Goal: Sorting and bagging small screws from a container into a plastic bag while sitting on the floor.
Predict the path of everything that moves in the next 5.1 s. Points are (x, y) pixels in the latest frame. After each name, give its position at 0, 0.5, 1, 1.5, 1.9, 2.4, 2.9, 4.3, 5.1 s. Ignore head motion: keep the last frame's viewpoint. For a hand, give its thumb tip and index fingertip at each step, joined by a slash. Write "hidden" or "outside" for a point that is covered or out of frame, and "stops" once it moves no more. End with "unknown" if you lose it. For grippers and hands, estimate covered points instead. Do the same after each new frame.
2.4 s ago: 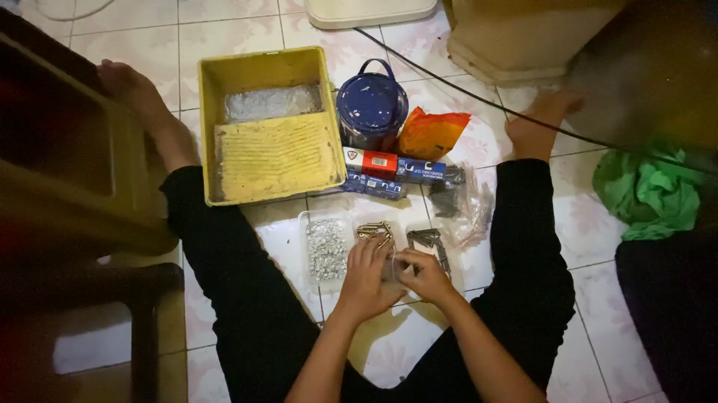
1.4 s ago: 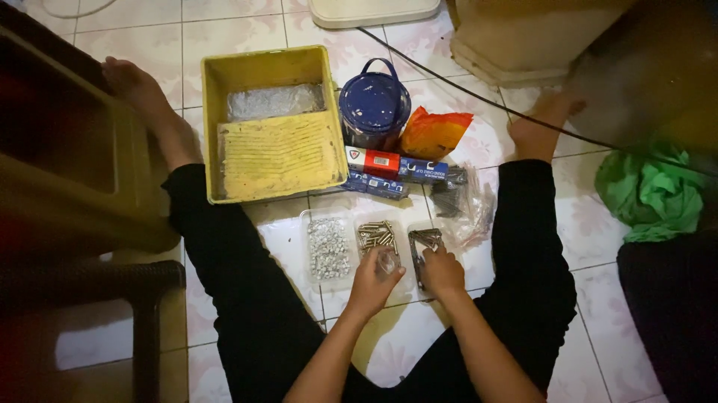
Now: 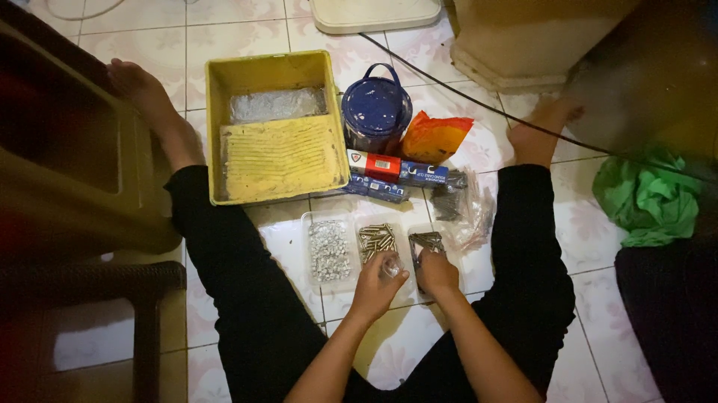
small clear zip bag: (390, 269) (391, 269) (390, 268) (390, 267) (390, 268) (390, 267) (390, 268) (401, 288) (399, 282)
bunch of dark screws: hidden hidden hidden (422, 248) (426, 246) (420, 248) (420, 246) (399, 265) (401, 266)
left hand: (407, 276)/(397, 258) (406, 276)/(396, 258) (406, 276)/(397, 259) (406, 275)/(396, 258) (405, 274)/(397, 258) (405, 273)/(396, 256) (405, 272)/(396, 256) (403, 273)/(407, 277) (399, 276)/(394, 265)
right hand: (424, 266)/(426, 265) (424, 269)/(424, 264) (422, 260)/(420, 260) (421, 253)/(422, 248) (423, 246)/(425, 234) (422, 254)/(417, 233) (417, 243)/(414, 247) (396, 268)/(395, 255) (398, 267)/(397, 260)

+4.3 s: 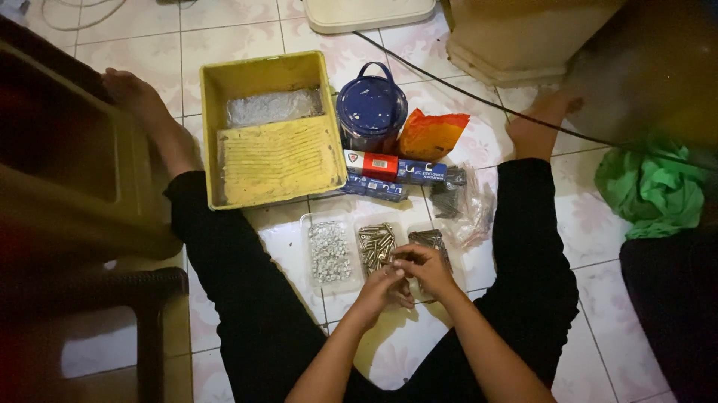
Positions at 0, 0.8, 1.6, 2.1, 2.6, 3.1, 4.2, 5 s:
small clear zip bag: (401, 285) (398, 280) (401, 280) (404, 283) (406, 279) (389, 256) (380, 250) (378, 251)
bunch of dark screws: (398, 263) (399, 263) (403, 282) (404, 287) (406, 285) (387, 266) (384, 262) (381, 264)
left hand: (402, 271)/(406, 275) (398, 274)/(393, 262) (405, 276)/(411, 271) (404, 270)/(408, 270) (398, 269)/(405, 257) (378, 257)/(382, 253) (368, 251)/(369, 246) (368, 253)/(368, 247)
right hand: (395, 265)/(393, 253) (397, 265)/(395, 258) (399, 261)/(400, 253) (402, 257)/(395, 260) (402, 260)/(399, 259) (400, 263)/(402, 244) (393, 265)/(397, 260) (422, 271)/(427, 258)

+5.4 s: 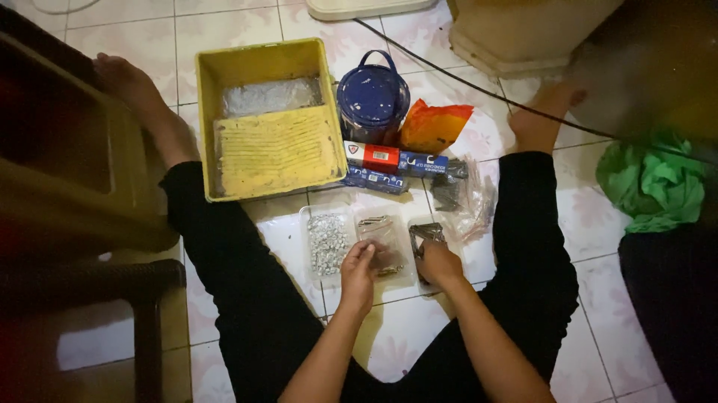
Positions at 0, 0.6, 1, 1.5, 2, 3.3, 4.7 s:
right hand: (420, 260)/(425, 256) (419, 255)/(419, 252) (423, 254)/(418, 245) (420, 248)/(416, 244) (420, 248)/(417, 240) (420, 243)/(417, 241) (417, 248)/(416, 243)

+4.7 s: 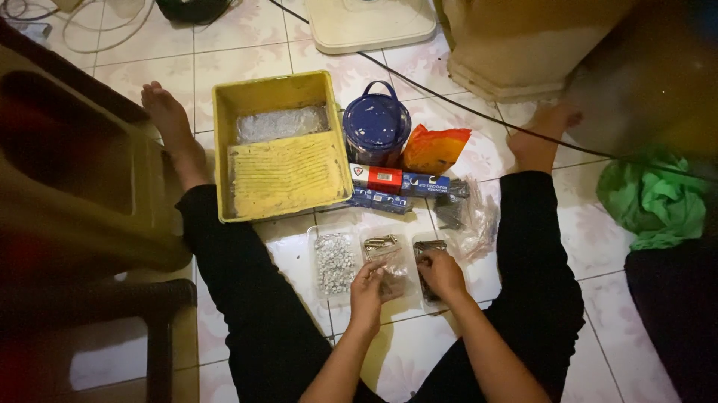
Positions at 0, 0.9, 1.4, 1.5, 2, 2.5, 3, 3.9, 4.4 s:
right hand: (421, 268)/(421, 262) (424, 257)/(418, 253) (425, 261)/(420, 257) (422, 263)/(418, 257) (423, 270)/(415, 255) (421, 270)/(416, 258) (424, 267)/(419, 256) (424, 281)/(422, 274) (424, 283)/(423, 273)

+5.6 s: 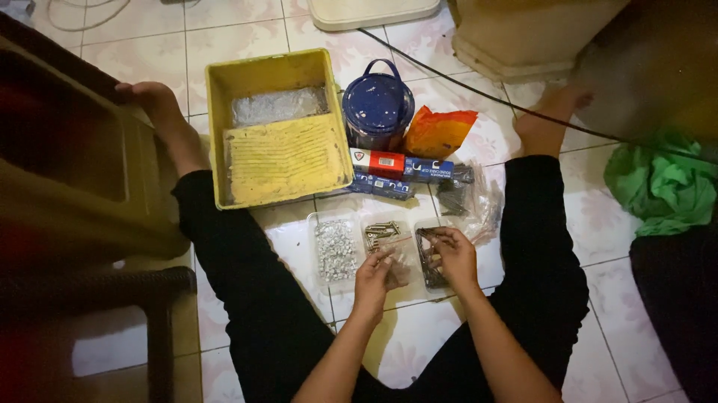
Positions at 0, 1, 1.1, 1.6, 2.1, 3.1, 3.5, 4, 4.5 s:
bunch of dark screws: (435, 245) (432, 257) (432, 256) (435, 253) (434, 256) (435, 255) (435, 251) (433, 256) (433, 264)
right hand: (434, 240)/(436, 232) (431, 266)/(424, 261) (432, 267)/(424, 259) (430, 261)/(427, 254) (431, 261)/(429, 258) (428, 269)/(429, 258) (432, 261)/(430, 249) (435, 267)/(426, 257) (428, 266)/(427, 269)

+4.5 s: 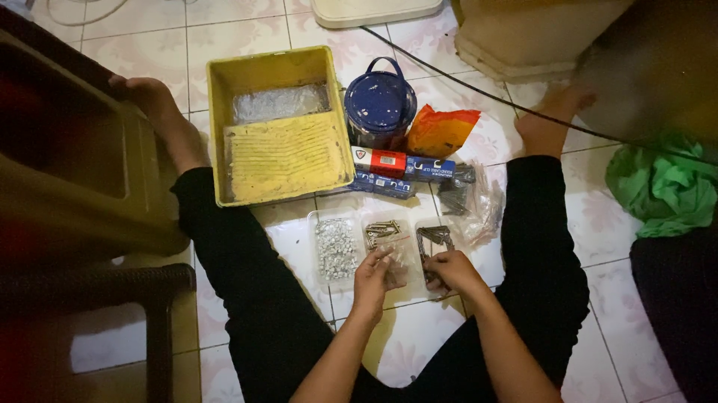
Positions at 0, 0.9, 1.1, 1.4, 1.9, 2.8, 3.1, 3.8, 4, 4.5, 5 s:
small clear zip bag: (393, 263) (393, 264) (394, 264) (396, 263) (396, 264) (396, 264) (396, 265) (388, 248) (391, 250) (408, 265) (408, 261)
bunch of dark screws: (394, 276) (394, 277) (394, 277) (396, 277) (396, 276) (397, 277) (397, 277) (388, 263) (390, 264) (404, 277) (405, 273)
bunch of dark screws: (433, 263) (434, 258) (432, 255) (429, 250) (431, 245) (434, 242) (434, 246) (431, 251) (438, 240) (429, 234) (422, 231)
left hand: (385, 260)/(390, 250) (386, 261)/(389, 253) (385, 261)/(389, 253) (386, 261)/(389, 254) (386, 262)/(389, 253) (387, 263)/(390, 256) (388, 263)/(390, 255) (378, 251)/(379, 243) (379, 254)/(377, 247) (402, 265)/(405, 255) (401, 265)/(404, 254)
right hand: (428, 266)/(427, 269) (431, 265)/(425, 259) (428, 260)/(425, 253) (426, 254)/(424, 249) (427, 252)/(428, 246) (429, 248)/(429, 239) (424, 253)/(424, 244) (421, 259)/(422, 252) (432, 246)/(432, 235) (434, 232)/(443, 226) (426, 231)/(432, 226)

